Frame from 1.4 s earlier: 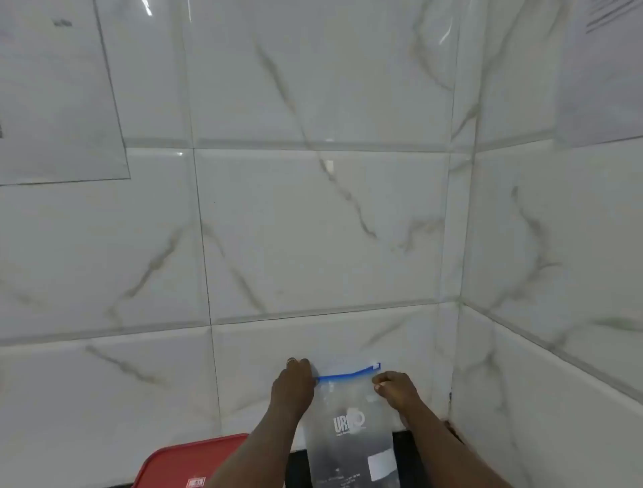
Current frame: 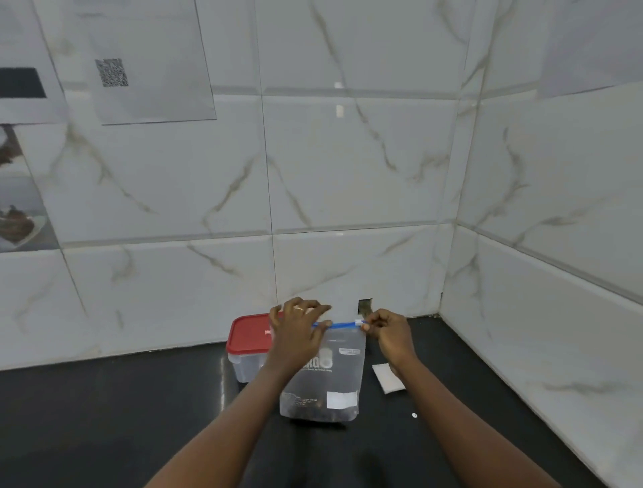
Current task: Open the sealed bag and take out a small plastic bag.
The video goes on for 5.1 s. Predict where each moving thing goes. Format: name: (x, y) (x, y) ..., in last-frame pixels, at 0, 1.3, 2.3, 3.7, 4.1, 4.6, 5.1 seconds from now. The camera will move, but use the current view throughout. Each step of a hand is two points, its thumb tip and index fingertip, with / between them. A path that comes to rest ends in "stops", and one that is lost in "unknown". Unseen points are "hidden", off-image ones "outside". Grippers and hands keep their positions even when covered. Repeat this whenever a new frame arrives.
clear zip bag with blue seal: (323, 374) (314, 366) (308, 360) stops
small clear plastic bag: hidden hidden hidden (411, 356) (404, 370) (406, 380) (404, 383)
left hand: (328, 318)/(329, 307) (278, 317)/(280, 318) (379, 388)/(373, 382) (407, 353)/(414, 359) (401, 357)/(408, 365) (417, 350)/(412, 371) (411, 359)/(397, 363)
right hand: (361, 329)/(365, 327) (358, 329)/(359, 326) (421, 370)/(427, 369) (411, 363)/(414, 357) (415, 362)/(414, 358) (421, 363)/(410, 359) (419, 366)/(412, 360)

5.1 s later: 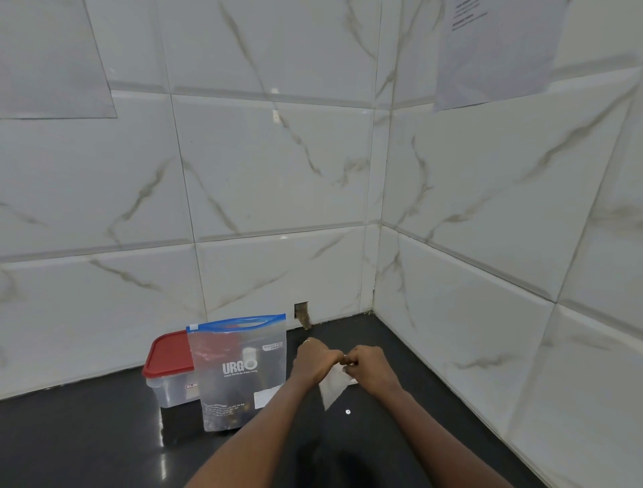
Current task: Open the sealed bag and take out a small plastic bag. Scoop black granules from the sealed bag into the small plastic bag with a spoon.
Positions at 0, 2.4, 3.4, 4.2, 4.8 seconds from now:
clear zip bag with blue seal: (239, 372) (239, 372) (243, 373) (269, 360) (285, 374)
small clear plastic bag: (334, 382) (308, 285) (238, 300) (258, 299) (279, 336)
wooden spoon: hidden (302, 362) (283, 310) (306, 306) (335, 320)
left hand: (339, 358)/(325, 363) (330, 289)/(308, 274) (243, 324)/(234, 295) (265, 318)/(262, 299) (283, 351)/(275, 339)
right hand: (348, 364)/(342, 358) (294, 349)/(301, 350) (271, 308)/(284, 320) (302, 317)/(307, 322) (345, 337)/(338, 342)

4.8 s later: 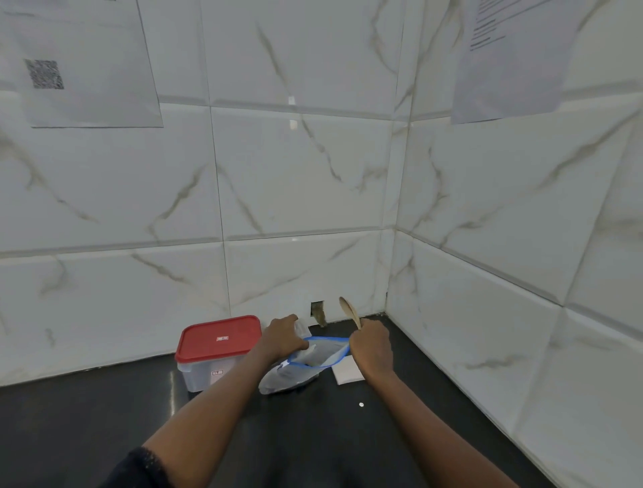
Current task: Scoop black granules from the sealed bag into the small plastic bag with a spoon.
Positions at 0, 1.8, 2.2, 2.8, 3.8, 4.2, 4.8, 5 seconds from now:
clear zip bag with blue seal: (304, 365) (300, 385) (293, 380) (296, 386) (298, 382) (300, 382) (308, 387) (308, 390)
small clear plastic bag: (300, 329) (298, 345) (280, 347) (280, 351) (277, 353) (280, 352) (287, 360) (287, 362)
left hand: (304, 343)/(296, 332) (304, 355)/(300, 330) (286, 361)/(283, 338) (294, 362)/(284, 337) (287, 364)/(278, 336) (289, 363)/(281, 338) (293, 376)/(289, 349) (295, 377)/(290, 351)
right hand: (363, 332)/(356, 336) (312, 377)/(303, 379) (294, 363)/(290, 362) (299, 379)/(294, 383) (282, 374)/(280, 383) (287, 380)/(287, 391) (298, 391)/(288, 387) (306, 380)/(298, 381)

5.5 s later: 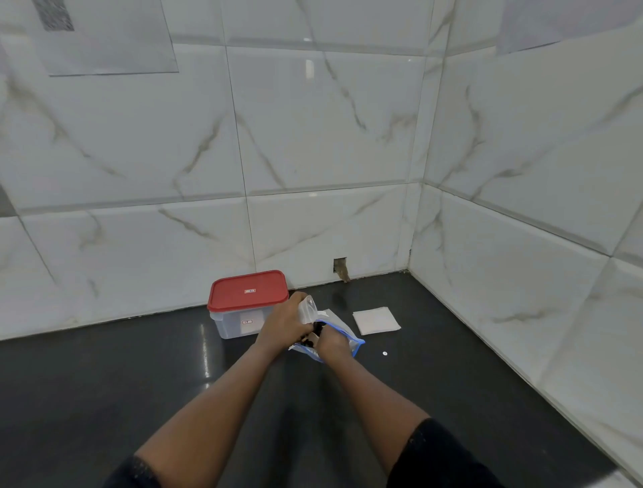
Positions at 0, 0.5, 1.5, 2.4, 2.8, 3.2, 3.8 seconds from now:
clear zip bag with blue seal: (327, 337) (321, 333) (314, 333) (326, 324) (332, 325) (335, 328) (337, 334)
small clear plastic bag: (307, 310) (297, 306) (291, 304) (307, 293) (312, 294) (315, 300) (313, 309)
wooden spoon: (312, 339) hidden hidden (318, 326) (347, 319) (369, 308) (334, 294)
left hand: (312, 325)/(309, 300) (305, 318)/(299, 292) (300, 317)/(293, 291) (315, 308)/(310, 288) (325, 310)/(315, 287) (329, 314)/(318, 292) (331, 324)/(319, 295)
right hand: (320, 327)/(319, 329) (304, 323)/(313, 318) (303, 325)/(296, 321) (333, 320)/(337, 317) (369, 309)/(368, 307) (398, 303)/(387, 304) (356, 282)/(345, 284)

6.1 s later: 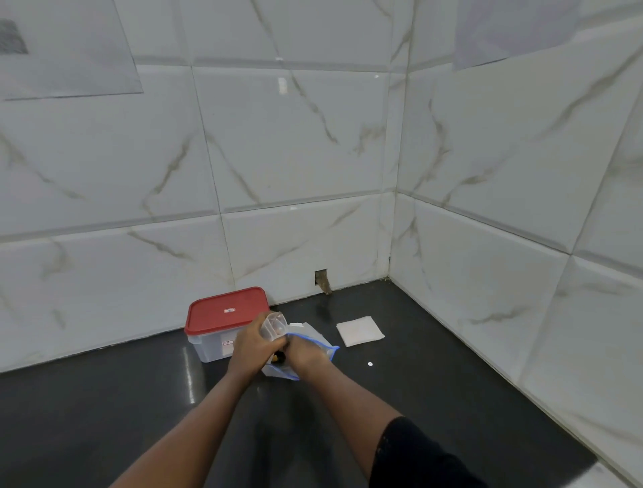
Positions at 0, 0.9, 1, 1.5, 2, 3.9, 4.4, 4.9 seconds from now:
right hand: (286, 341)/(285, 341) (288, 346)/(288, 345) (291, 344)/(291, 342) (289, 355)/(293, 353) (302, 351)/(298, 352) (317, 348)/(310, 335) (296, 350)/(285, 350) (302, 352)/(290, 342)

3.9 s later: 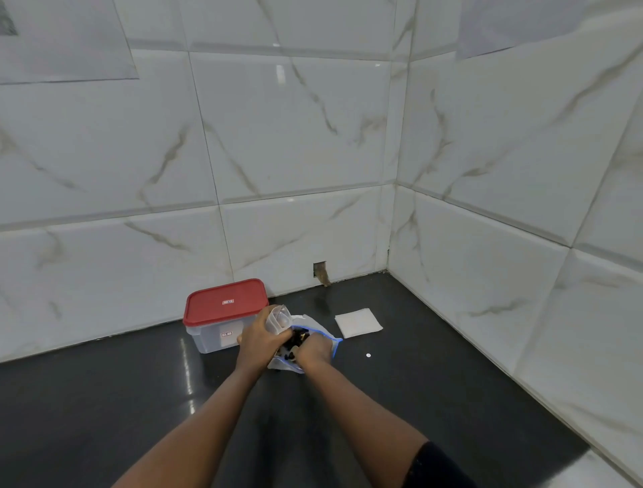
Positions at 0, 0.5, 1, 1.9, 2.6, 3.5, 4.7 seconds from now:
clear zip bag with blue seal: (302, 343) (296, 348) (299, 346) (317, 346) (319, 345) (317, 345) (312, 343)
small clear plastic bag: (278, 320) (272, 323) (274, 322) (290, 314) (293, 321) (291, 319) (289, 317)
wooden spoon: hidden (282, 358) (283, 357) (337, 332) (321, 310) (313, 305) hidden
left hand: (293, 328)/(285, 309) (288, 330)/(278, 310) (292, 329)/(281, 312) (306, 322)/(294, 306) (311, 329)/(298, 309) (306, 327)/(295, 311) (304, 321)/(293, 308)
right hand: (316, 340)/(308, 327) (294, 342)/(284, 341) (300, 343)/(288, 333) (358, 325)/(352, 326) (347, 305)/(342, 301) (335, 299)/(321, 290) (296, 345)/(302, 346)

